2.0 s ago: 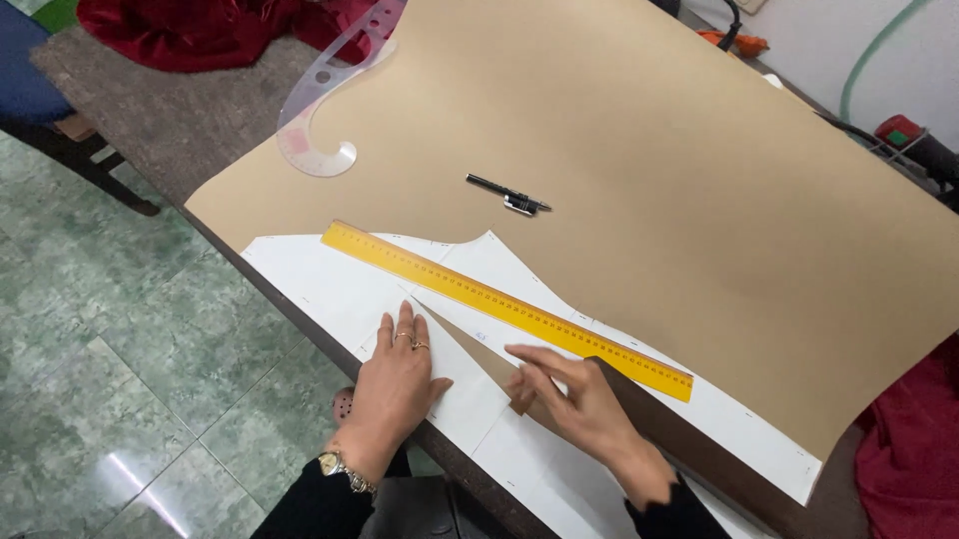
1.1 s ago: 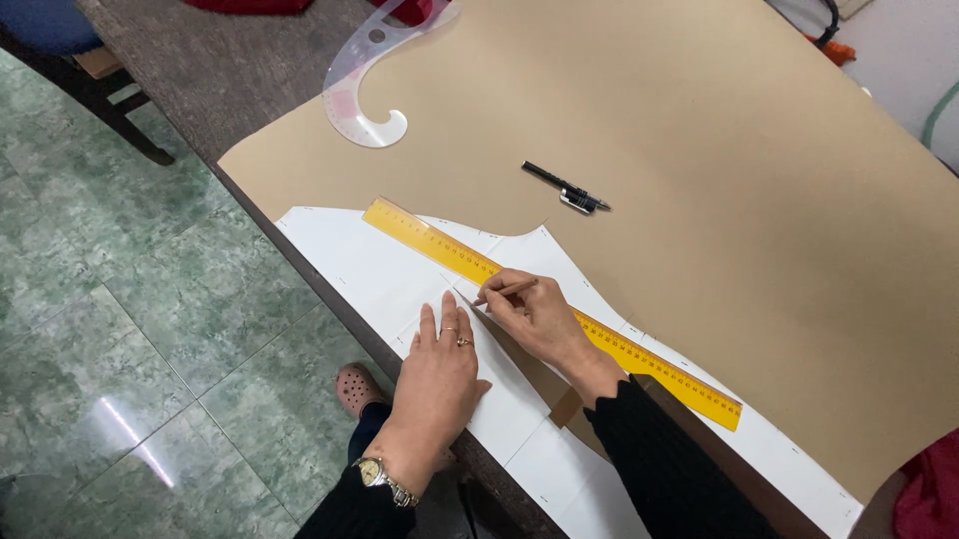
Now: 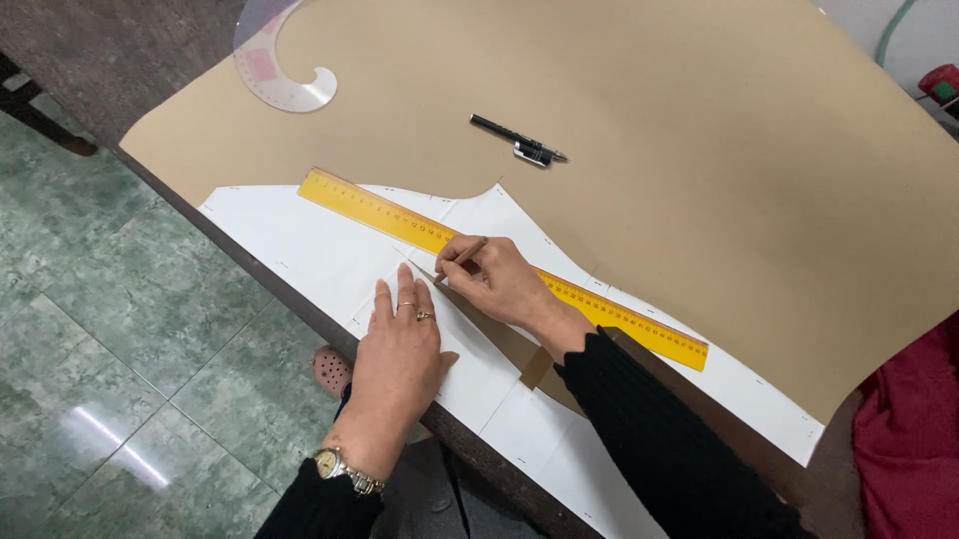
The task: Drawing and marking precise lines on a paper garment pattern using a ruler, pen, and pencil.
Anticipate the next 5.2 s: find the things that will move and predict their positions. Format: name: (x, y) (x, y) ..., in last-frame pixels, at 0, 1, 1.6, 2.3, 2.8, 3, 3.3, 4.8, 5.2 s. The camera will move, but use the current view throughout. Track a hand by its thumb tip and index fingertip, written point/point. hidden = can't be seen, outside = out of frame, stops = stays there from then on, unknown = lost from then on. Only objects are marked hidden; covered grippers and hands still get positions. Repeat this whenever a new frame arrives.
wooden pencil: (462, 259) (467, 261) (573, 170) (565, 189) (561, 202) stops
black pen: (517, 138) (517, 138) (517, 138) (507, 139) (471, 234) (460, 267) (450, 266) (629, 191) (635, 216)
right hand: (440, 267)/(434, 275) (445, 269)/(441, 274) (555, 181)/(582, 206) (514, 137)/(517, 136) (476, 231)/(461, 226) (452, 282)/(446, 259) (443, 274)/(440, 264) (609, 223)/(606, 197) (616, 244)/(612, 218)

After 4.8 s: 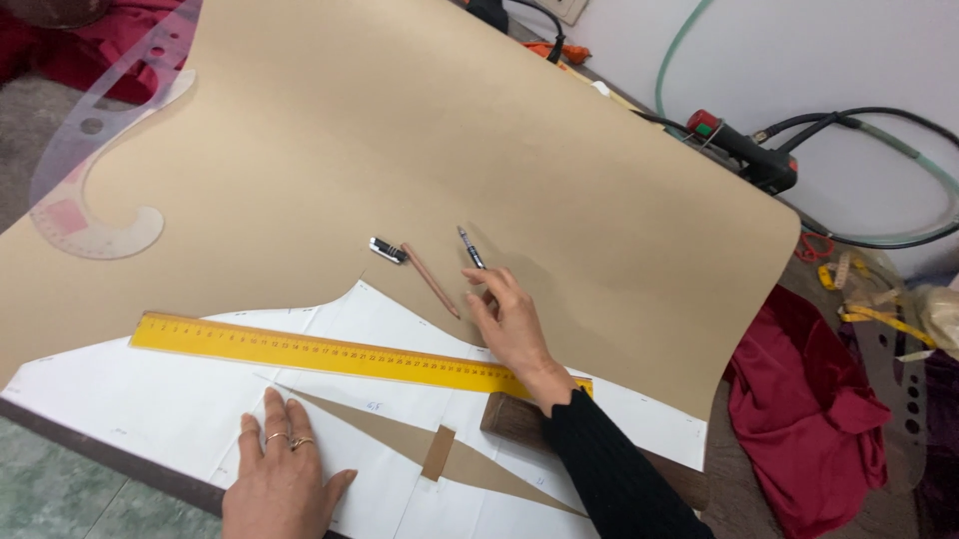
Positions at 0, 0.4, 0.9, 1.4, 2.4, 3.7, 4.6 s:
black pen: (478, 265) (486, 287) (540, 333) (530, 355) (549, 369) (312, 374) (302, 375)
right hand: (469, 296)/(461, 273) (478, 315)/(470, 291) (533, 362)/(521, 333) (522, 360)/(511, 341) (543, 361)/(525, 350) (314, 378)/(301, 363) (303, 376)/(293, 362)

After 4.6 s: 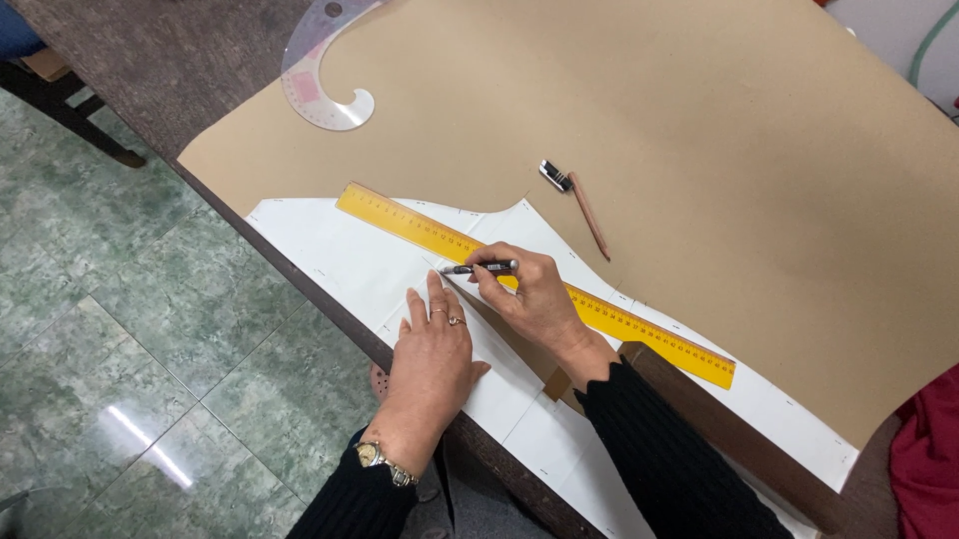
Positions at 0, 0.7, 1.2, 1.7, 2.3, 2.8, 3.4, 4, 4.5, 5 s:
black pen: (478, 268) (526, 312) (575, 368) (577, 346) (478, 277) (490, 286) (583, 350) (574, 326) (483, 274) (478, 269)
left hand: (484, 369)/(445, 297) (489, 370)/(448, 301) (500, 369)/(442, 305) (508, 374)/(440, 299) stops
right hand: (472, 272)/(464, 257) (522, 313)/(510, 305) (572, 367)/(560, 362) (571, 345)/(558, 340) (474, 281)/(462, 266) (483, 292)/(474, 279) (575, 357)/(565, 341) (567, 331)/(553, 315) (478, 278)/(466, 268) (473, 271)/(464, 260)

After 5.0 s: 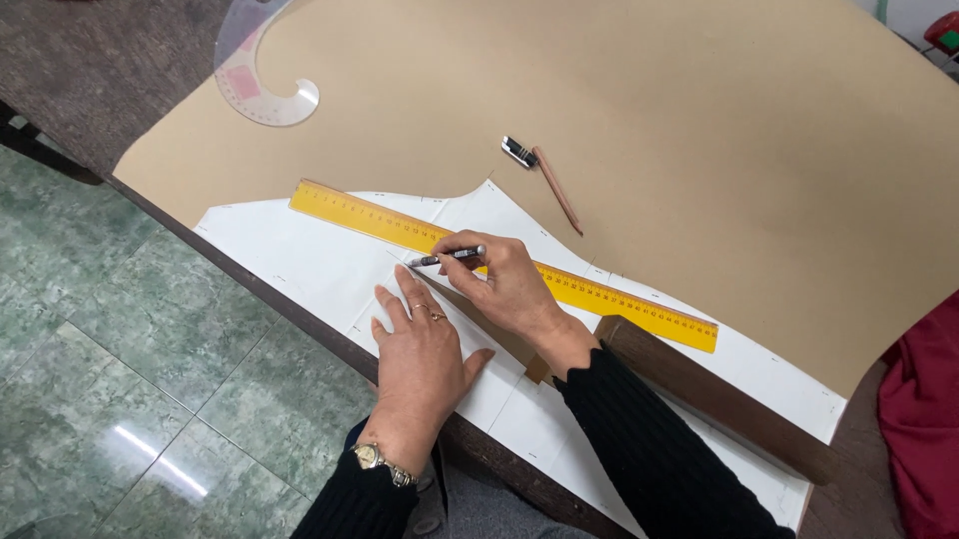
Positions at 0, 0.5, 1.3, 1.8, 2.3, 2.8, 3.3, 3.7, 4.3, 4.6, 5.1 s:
black pen: (447, 256) (547, 337) (635, 391) (609, 393) (603, 392) (631, 402) (708, 446) (747, 472) (700, 421) (628, 380) (620, 377)
left hand: (493, 358)/(415, 291) (490, 358)/(412, 290) (492, 423)/(520, 379) (521, 447)/(532, 405) (525, 458)/(551, 406) (548, 443)/(591, 424) (550, 437)/(615, 432) (546, 437)/(613, 429) (561, 440)/(612, 429) stops
right hand: (441, 258)/(432, 248) (538, 336)/(529, 330) (631, 390)/(619, 383) (605, 395)/(596, 387) (598, 392)/(590, 386) (621, 402)/(618, 394) (701, 443)/(691, 436) (742, 469)/(733, 464) (692, 423)/(682, 413) (622, 385)/(617, 372) (614, 381)/(607, 370)

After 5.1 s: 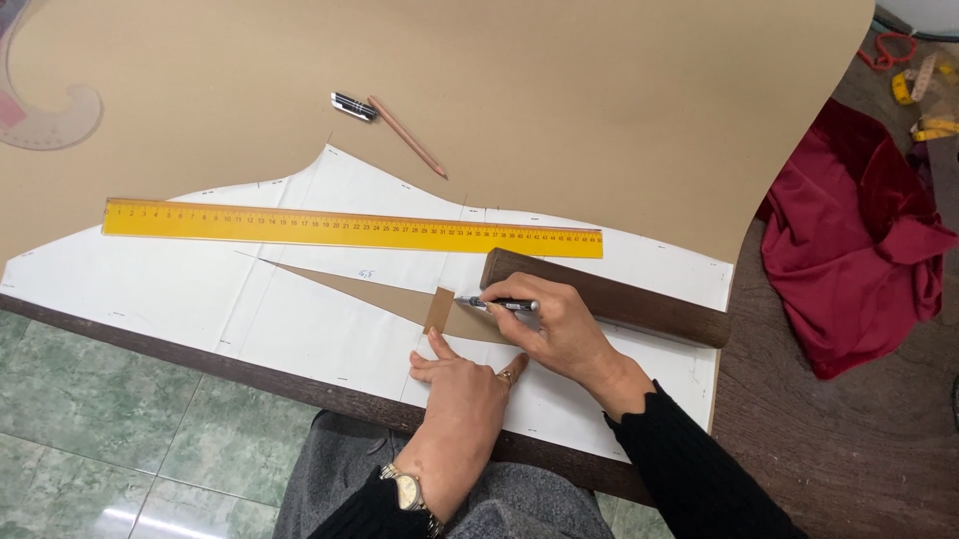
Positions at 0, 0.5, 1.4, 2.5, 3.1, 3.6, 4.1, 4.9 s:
black pen: (498, 302) (519, 311) (653, 368) (652, 336) (604, 277) (522, 183) (472, 159) (366, 183)
left hand: (480, 383)/(527, 357) (473, 383)/(526, 358) (465, 382)/(525, 357) (474, 380)/(525, 355) (448, 384)/(474, 343) (432, 379)/(442, 355) (416, 375)/(436, 347) (418, 361)/(399, 323)
right hand: (492, 309)/(484, 300) (515, 316)/(506, 308) (645, 370)/(639, 365) (648, 331)/(635, 330) (589, 296)/(573, 274) (509, 203)/(496, 193) (484, 229)/(469, 199) (414, 204)/(395, 211)

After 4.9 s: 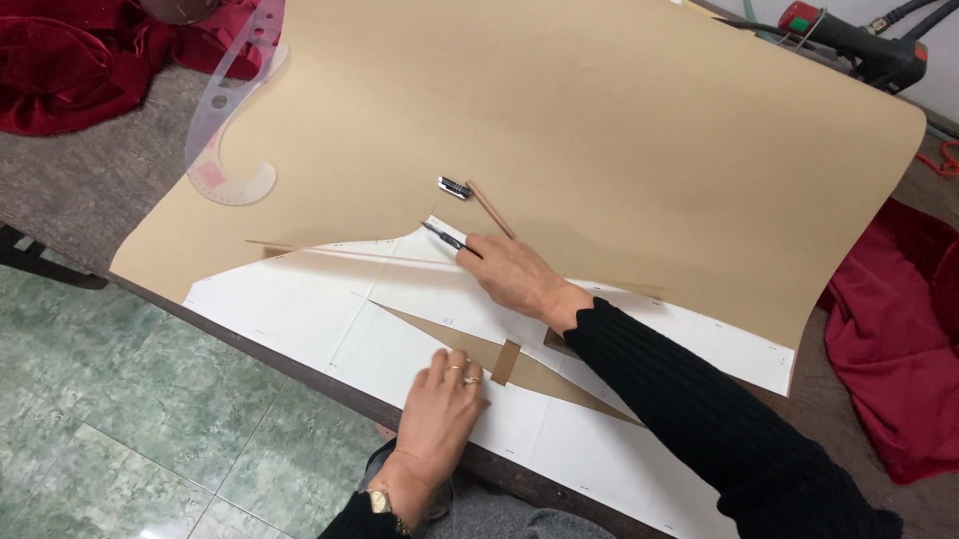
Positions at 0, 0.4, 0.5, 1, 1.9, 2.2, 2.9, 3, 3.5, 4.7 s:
black pen: (457, 244) (491, 314) (495, 341) (605, 406) (732, 456) stops
yellow ruler: (456, 268) (491, 341) (505, 370) (503, 371) (510, 366) (509, 364) (510, 363) (510, 364) (517, 372) (518, 377)
left hand: (480, 402)/(468, 365) (458, 401)/(460, 361) (449, 402)/(460, 374) (472, 404)/(444, 360) (388, 349)/(354, 290) (386, 350)/(354, 291) (387, 348)/(351, 290) stops
right hand: (493, 264)/(477, 268) (513, 349)/(492, 332) (515, 372)/(495, 353) (608, 429)/(594, 406) (675, 473)/(703, 447) stops

